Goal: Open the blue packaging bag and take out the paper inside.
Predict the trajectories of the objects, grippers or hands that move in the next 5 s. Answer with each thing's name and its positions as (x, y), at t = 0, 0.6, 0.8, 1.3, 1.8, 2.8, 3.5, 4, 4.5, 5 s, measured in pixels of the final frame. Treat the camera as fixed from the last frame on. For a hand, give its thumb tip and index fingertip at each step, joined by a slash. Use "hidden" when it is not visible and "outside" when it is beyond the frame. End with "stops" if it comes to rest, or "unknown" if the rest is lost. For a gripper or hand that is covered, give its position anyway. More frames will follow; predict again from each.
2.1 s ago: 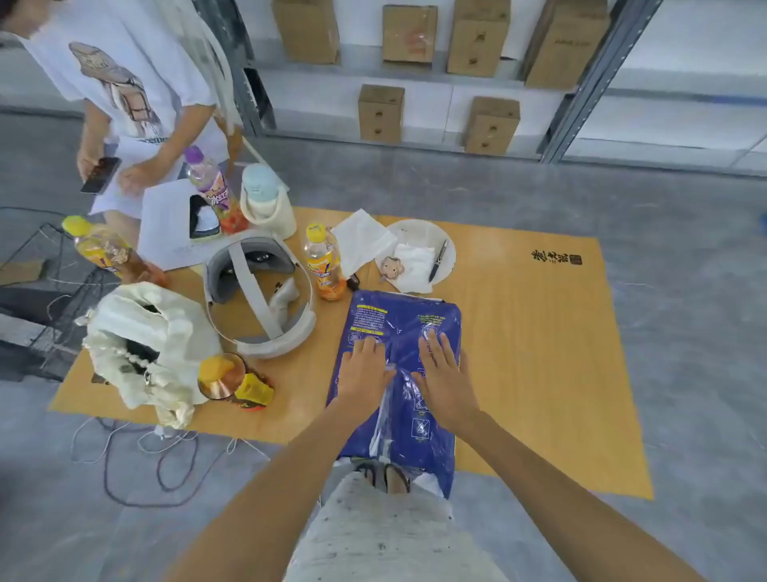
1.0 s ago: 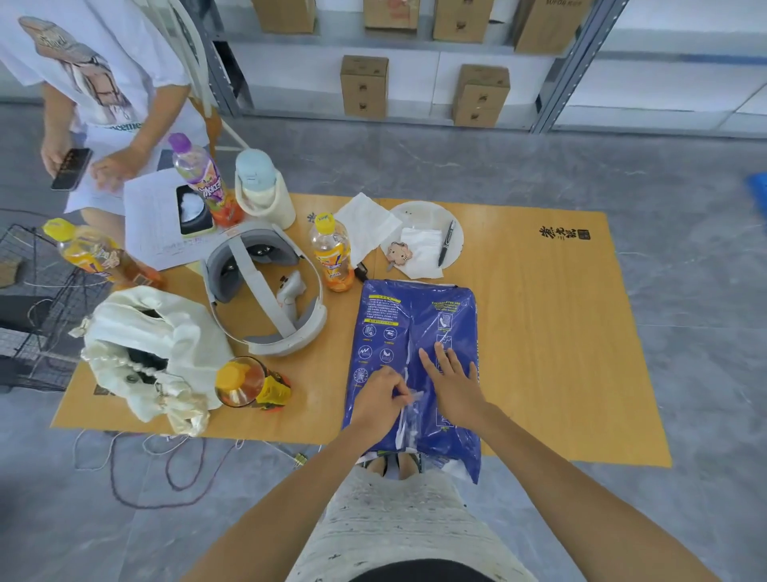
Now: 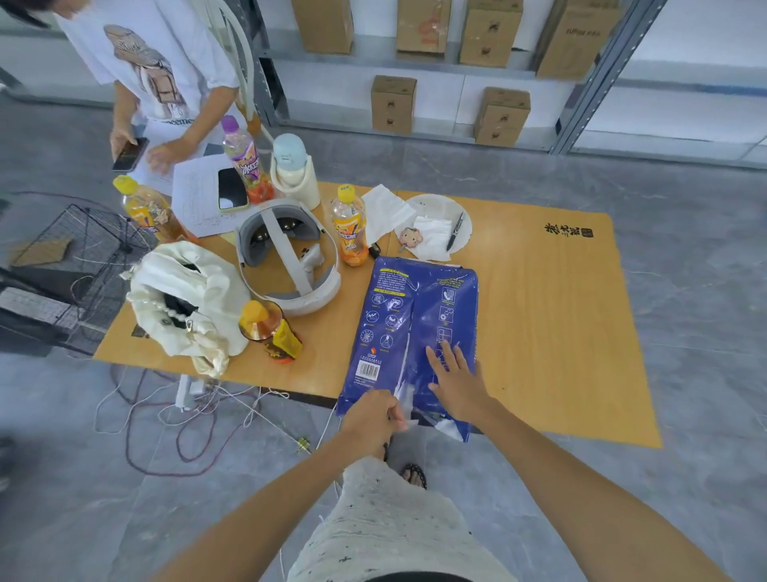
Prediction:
strip of clear tape: (404, 406) (401, 459) (405, 435) (395, 465) hidden hidden hidden hidden hidden hidden
left hand: (407, 423)/(402, 422) (396, 492)/(396, 484) (383, 454)/(406, 444) (386, 472)/(406, 459) (384, 397)/(385, 358) (345, 352)/(340, 360) (384, 384)/(389, 355) (356, 403)/(360, 343) (346, 420)/(363, 390) (345, 421)/(362, 398)
right hand: (431, 379)/(430, 345) (426, 410)/(430, 367) (427, 413)/(430, 369) (444, 408)/(435, 370) (429, 406)/(435, 374) (485, 385)/(490, 383) (449, 411)/(439, 375) (446, 409)/(460, 370) (453, 446)/(448, 412) (447, 441)/(444, 410)

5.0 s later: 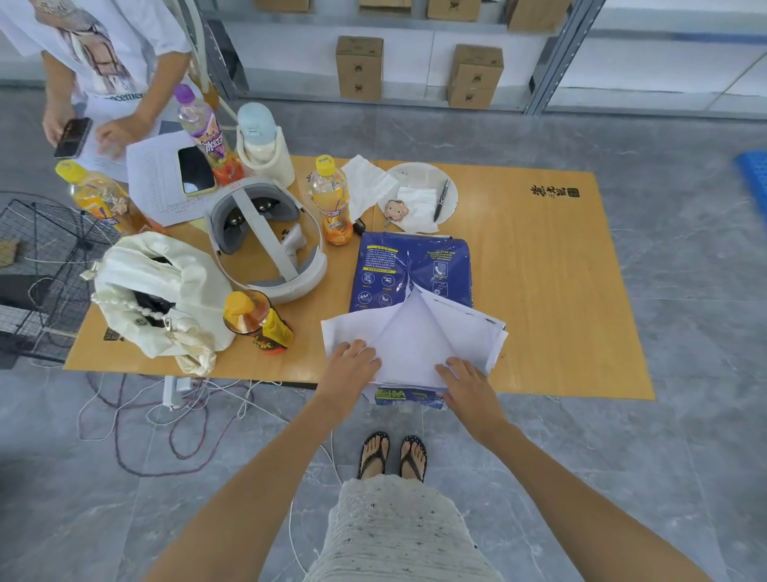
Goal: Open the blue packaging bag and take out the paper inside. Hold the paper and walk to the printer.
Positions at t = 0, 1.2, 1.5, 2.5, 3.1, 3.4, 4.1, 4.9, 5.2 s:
stack of white paper: (411, 347) (415, 339) (426, 318) (452, 244) (445, 231) (447, 218) (438, 287) (255, 273) (49, 466)
left hand: (346, 406)/(362, 381) (378, 326)/(367, 336) (380, 288)/(379, 294) (407, 282)/(410, 263) (386, 267)/(387, 247) (399, 250)/(387, 245) (397, 316)/(392, 308) (256, 341)/(249, 343) (89, 540)/(77, 549)
right hand: (452, 415)/(446, 385) (464, 331)/(472, 321) (458, 338)/(457, 322) (487, 262)/(481, 256) (473, 245)/(472, 251) (465, 241)/(465, 236) (451, 309)/(455, 300) (359, 295)/(347, 280) (220, 427)/(211, 401)

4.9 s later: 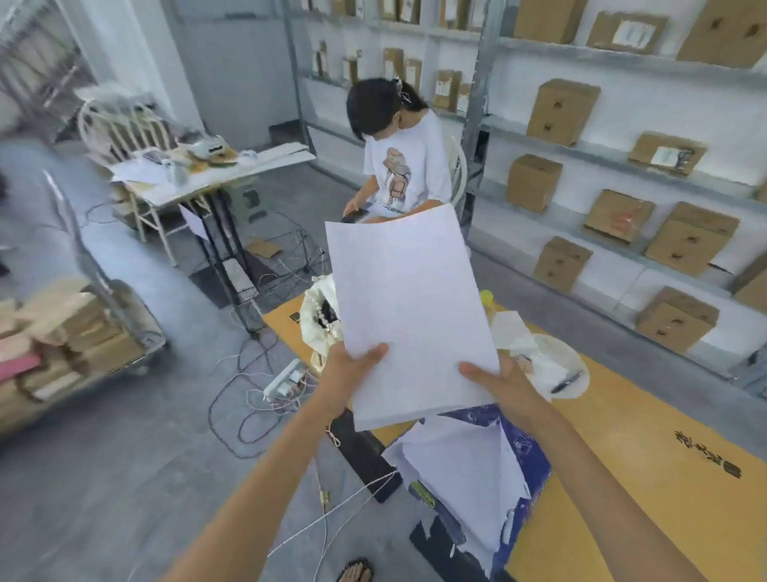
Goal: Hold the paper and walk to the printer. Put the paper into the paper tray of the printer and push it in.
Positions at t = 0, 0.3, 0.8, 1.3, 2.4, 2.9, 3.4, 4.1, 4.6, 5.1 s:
stack of white paper: (410, 314) (281, 324) outside outside outside outside outside hidden hidden hidden
left hand: (385, 346)/(380, 346) (265, 365)/(258, 365) outside outside unknown
right hand: (457, 364)/(455, 355) (344, 365)/(344, 357) outside outside outside outside outside outside unknown

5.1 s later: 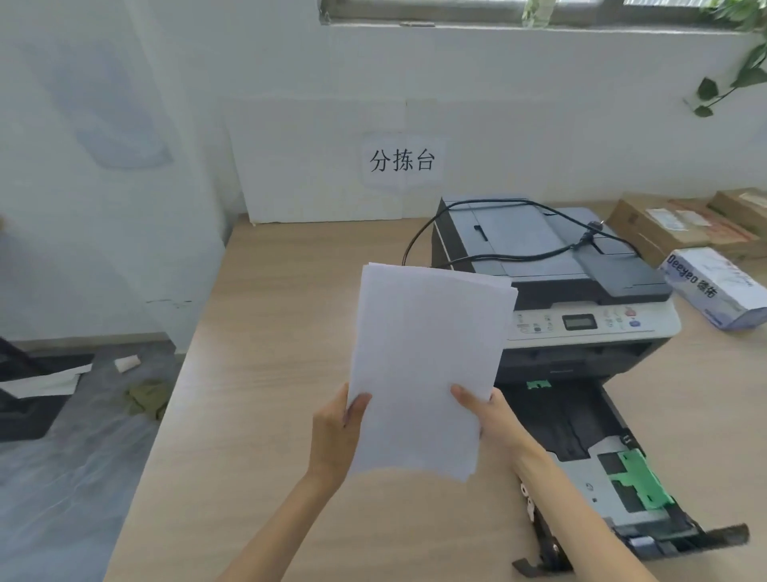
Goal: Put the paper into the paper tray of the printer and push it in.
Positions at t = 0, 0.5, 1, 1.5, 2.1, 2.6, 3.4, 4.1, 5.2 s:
stack of white paper: (425, 366) (411, 377) (425, 420) (424, 425) (399, 391) (358, 357) (389, 372) (403, 414) (418, 408)
left hand: (365, 393)/(368, 402) (368, 401)/(375, 415) (390, 443)/(387, 455) (391, 447)/(391, 443) (377, 417)/(375, 415) (354, 388)/(351, 394) (329, 366)/(332, 362) (353, 437)/(354, 427) (365, 384)/(374, 377)
right hand: (452, 387)/(440, 388) (429, 398)/(429, 394) (435, 440)/(436, 429) (440, 451)/(444, 435) (460, 404)/(445, 403) (431, 385)/(409, 381) (445, 369)/(437, 370) (438, 424)/(439, 411) (488, 422)/(477, 414)

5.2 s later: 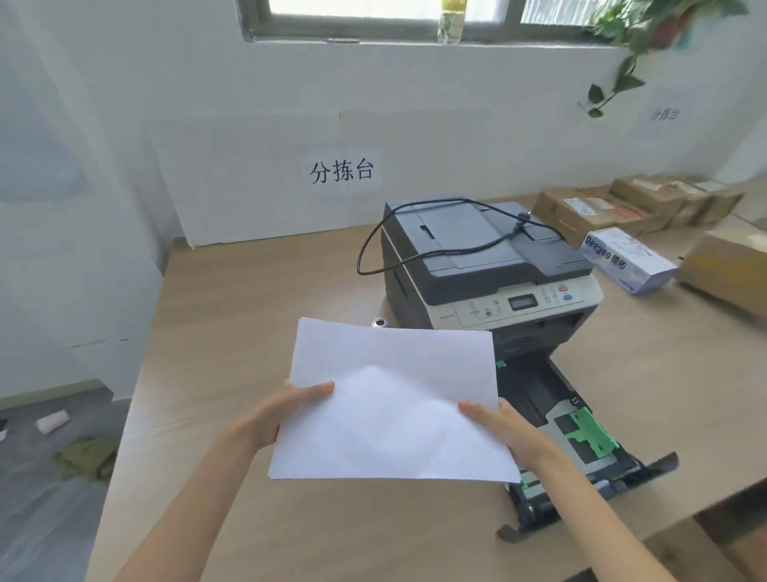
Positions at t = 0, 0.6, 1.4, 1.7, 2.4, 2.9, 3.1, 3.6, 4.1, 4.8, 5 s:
stack of white paper: (393, 402) (582, 442) (667, 458) (638, 423) (598, 396) (578, 398) stops
left hand: (340, 386)/(345, 381) (557, 480)/(552, 468) (586, 481)/(579, 474) (562, 456)/(554, 453) (532, 434)/(514, 423) (519, 440)/(497, 428) (517, 441)/(497, 428) (525, 439)/(493, 421) (538, 458)/(511, 427) (534, 463)/(529, 427) (536, 465)/(528, 428)
right hand: (459, 403)/(447, 398) (589, 471)/(582, 459) (684, 452)/(665, 453) (656, 435)/(645, 435) (616, 420)/(597, 417) (600, 425)/(586, 419) (598, 429)/(583, 426) (598, 431)/(581, 426) (603, 441)/(581, 413) (612, 492)/(603, 462) (616, 491)/(616, 481)

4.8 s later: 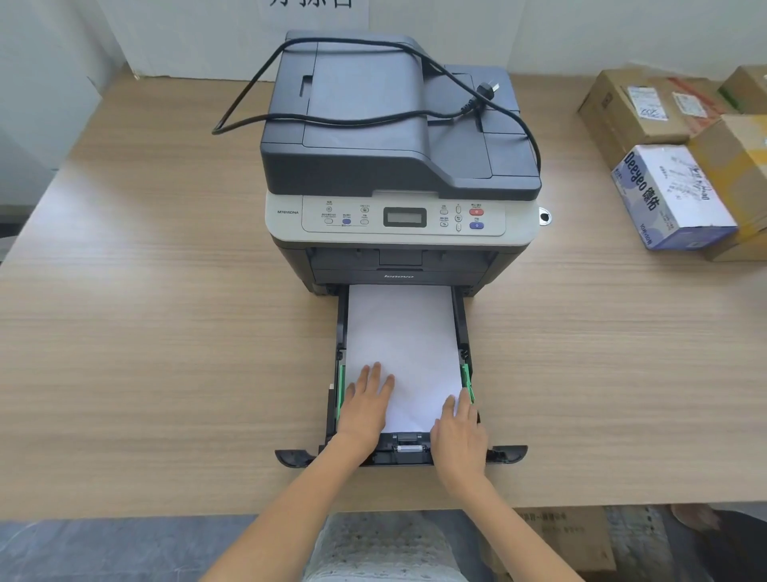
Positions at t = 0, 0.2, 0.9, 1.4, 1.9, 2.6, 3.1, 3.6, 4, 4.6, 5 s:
black printer paper tray: (403, 378) (403, 378) (403, 378) (403, 376) (404, 376) (405, 375) (406, 359) (401, 338) (400, 328) (401, 320) (401, 321)
left hand: (371, 403)/(388, 366) (373, 405)/(388, 367) (389, 418)/(387, 371) (340, 400)/(339, 374) (349, 423)/(335, 375) (378, 447)/(351, 435) (350, 431)/(358, 396) (342, 378)/(366, 331) (342, 355)/(362, 325) (382, 338)/(380, 344) (387, 329)/(385, 342)
right hand: (438, 458)/(452, 427) (443, 459)/(445, 450) (452, 422)/(440, 420) (483, 415)/(477, 392) (467, 415)/(471, 393) (451, 475)/(463, 426) (485, 472)/(477, 430) (470, 416)/(470, 385) (463, 380)/(469, 353) (443, 351)/(447, 346) (427, 332)/(416, 341)

